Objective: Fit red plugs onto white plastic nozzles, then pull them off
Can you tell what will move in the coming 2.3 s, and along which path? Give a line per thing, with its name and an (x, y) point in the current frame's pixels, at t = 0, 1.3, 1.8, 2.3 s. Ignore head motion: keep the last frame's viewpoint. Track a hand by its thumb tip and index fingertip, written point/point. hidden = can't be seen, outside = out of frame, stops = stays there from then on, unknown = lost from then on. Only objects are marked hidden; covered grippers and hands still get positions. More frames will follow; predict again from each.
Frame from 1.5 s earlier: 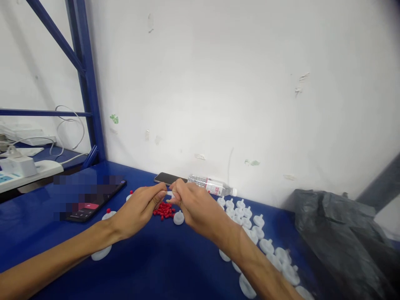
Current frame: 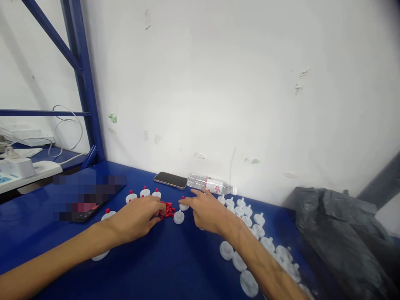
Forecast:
white plastic nozzle: (179, 217) (182, 212) (183, 206) (179, 202)
left hand: (156, 216)/(160, 218) (168, 205)/(167, 208) (172, 206)/(176, 207) (170, 201)/(168, 209)
right hand: (197, 211)/(179, 203) (185, 214)/(182, 213) (179, 211)/(178, 201) (180, 209)/(176, 199)

